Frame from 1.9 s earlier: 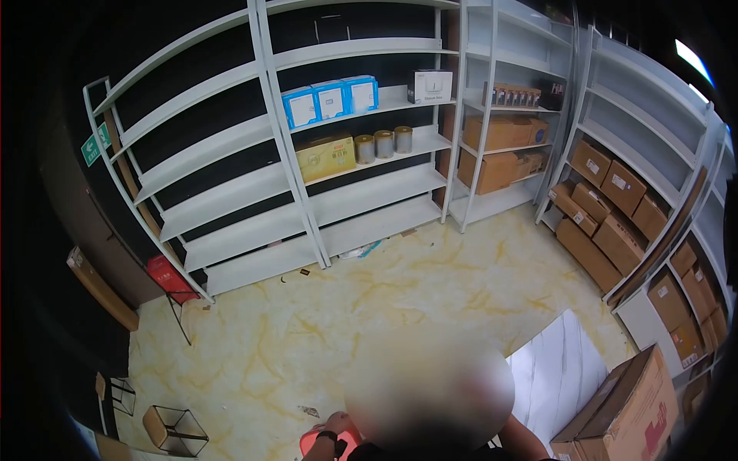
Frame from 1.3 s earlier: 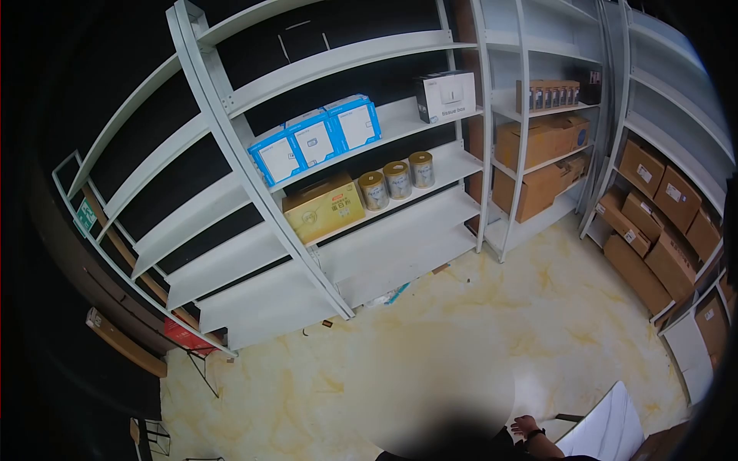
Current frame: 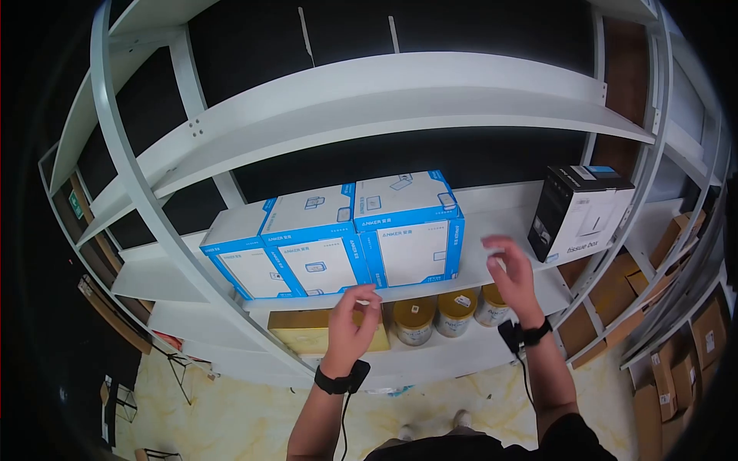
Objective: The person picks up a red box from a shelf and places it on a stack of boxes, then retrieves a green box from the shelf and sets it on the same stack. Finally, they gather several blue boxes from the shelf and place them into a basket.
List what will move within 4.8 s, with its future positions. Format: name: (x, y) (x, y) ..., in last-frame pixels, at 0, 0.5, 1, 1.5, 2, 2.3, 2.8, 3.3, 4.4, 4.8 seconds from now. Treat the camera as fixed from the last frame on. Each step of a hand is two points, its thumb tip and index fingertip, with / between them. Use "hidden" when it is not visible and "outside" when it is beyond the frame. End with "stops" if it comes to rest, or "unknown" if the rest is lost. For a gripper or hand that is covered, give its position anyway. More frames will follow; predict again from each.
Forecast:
stack of blue and white Anker boxes: (409, 234) (408, 224) (446, 226) (442, 237) (437, 233) (434, 234) (441, 230) (451, 242) outside hidden
left hand: (377, 304)/(375, 290) (414, 266)/(408, 248) (444, 270)/(442, 253) (428, 244)/(421, 218) (445, 262)/(403, 231) (459, 262)/(406, 235) (464, 271)/(425, 234) (473, 274)/(434, 241) outside unknown
right hand: (487, 263)/(488, 244) (444, 213)/(428, 175) (509, 228)/(500, 198) (471, 275)/(470, 233) (451, 265)/(475, 213) (452, 281)/(461, 216) (470, 253)/(462, 201) (477, 265)/(476, 219) outside unknown

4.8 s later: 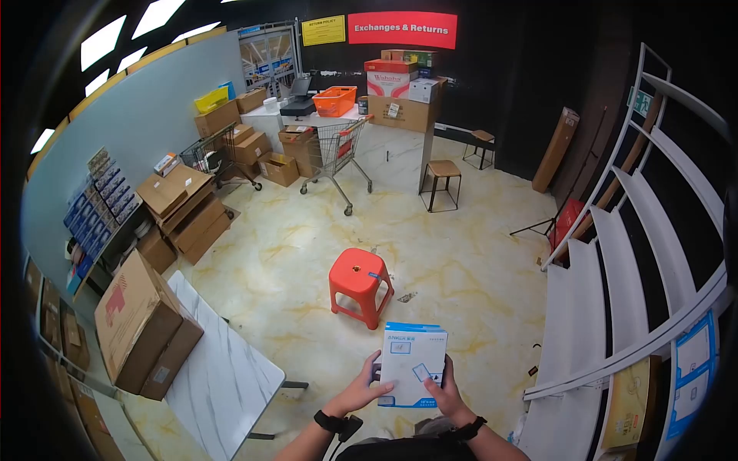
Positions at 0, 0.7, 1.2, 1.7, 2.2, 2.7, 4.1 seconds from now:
stack of blue and white Anker boxes: (413, 366) (315, 267) (264, 238) (246, 195) (255, 160) (263, 142) (317, 84)
left hand: (394, 383)/(382, 352) (304, 275)/(298, 271) (249, 248)/(247, 249) (230, 198)/(231, 200) (242, 159)/(246, 166) (254, 141)/(256, 146) (310, 82)/(313, 86)
right hand: (425, 379)/(439, 351) (330, 260)/(333, 249) (271, 228)/(272, 229) (253, 188)/(256, 191) (260, 154)/(264, 154) (267, 135)/(271, 136) (317, 81)/(323, 85)

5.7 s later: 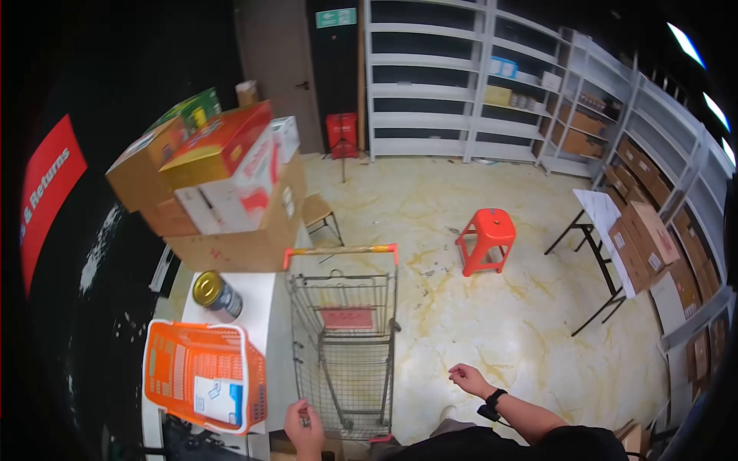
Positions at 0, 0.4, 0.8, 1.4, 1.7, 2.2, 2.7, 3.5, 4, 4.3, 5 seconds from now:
left hand: (311, 409)/(307, 402) (473, 347)/(471, 340) unknown
right hand: (450, 377)/(448, 374) (539, 401)/(537, 402) unknown

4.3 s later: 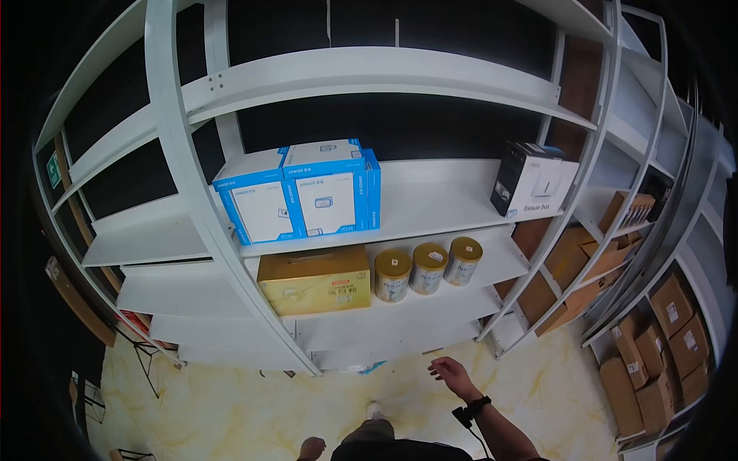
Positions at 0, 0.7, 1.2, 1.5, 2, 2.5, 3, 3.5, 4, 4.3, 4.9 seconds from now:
stack of blue and white Anker boxes: (348, 184) (363, 178) (385, 178) (415, 181) (417, 188) (385, 210) (379, 211) (409, 188) (437, 187) stops
left hand: (322, 440)/(325, 441) (385, 226)/(381, 221) (402, 215)/(391, 212) (412, 210)/(384, 197) (409, 214)/(382, 198) (387, 229)/(362, 217) (381, 232)/(356, 221) (408, 208)/(387, 198) (429, 205)/(405, 181) (426, 206)/(403, 185) (430, 210)/(404, 188)
right hand: (437, 367)/(433, 365) (385, 147)/(368, 158) (398, 153)/(378, 166) (424, 178)/(415, 171) (423, 199)/(415, 186) (397, 133)/(379, 149) (366, 140)/(365, 145) (437, 199)/(430, 176) (447, 206)/(447, 180) (441, 202)/(449, 175) (440, 209)/(443, 180)

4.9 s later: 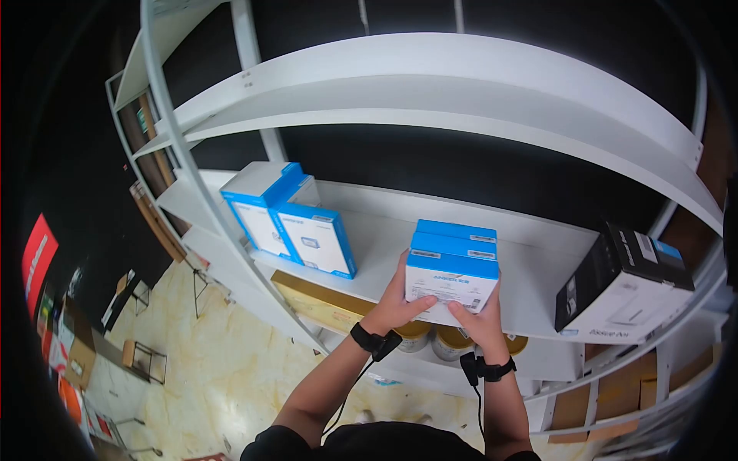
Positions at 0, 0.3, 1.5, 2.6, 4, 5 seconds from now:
stack of blue and white Anker boxes: (452, 271) (426, 292) (195, 358) (137, 383) (90, 402) hidden
left hand: (435, 299)/(421, 252) (411, 331)/(385, 274) (189, 377)/(182, 362) (137, 385)/(137, 395) (89, 403)/(92, 415) unknown
right hand: (449, 304)/(484, 258) (429, 332)/(452, 276) (211, 378)/(204, 346) (138, 377)/(135, 372) (87, 396)/(92, 402) unknown

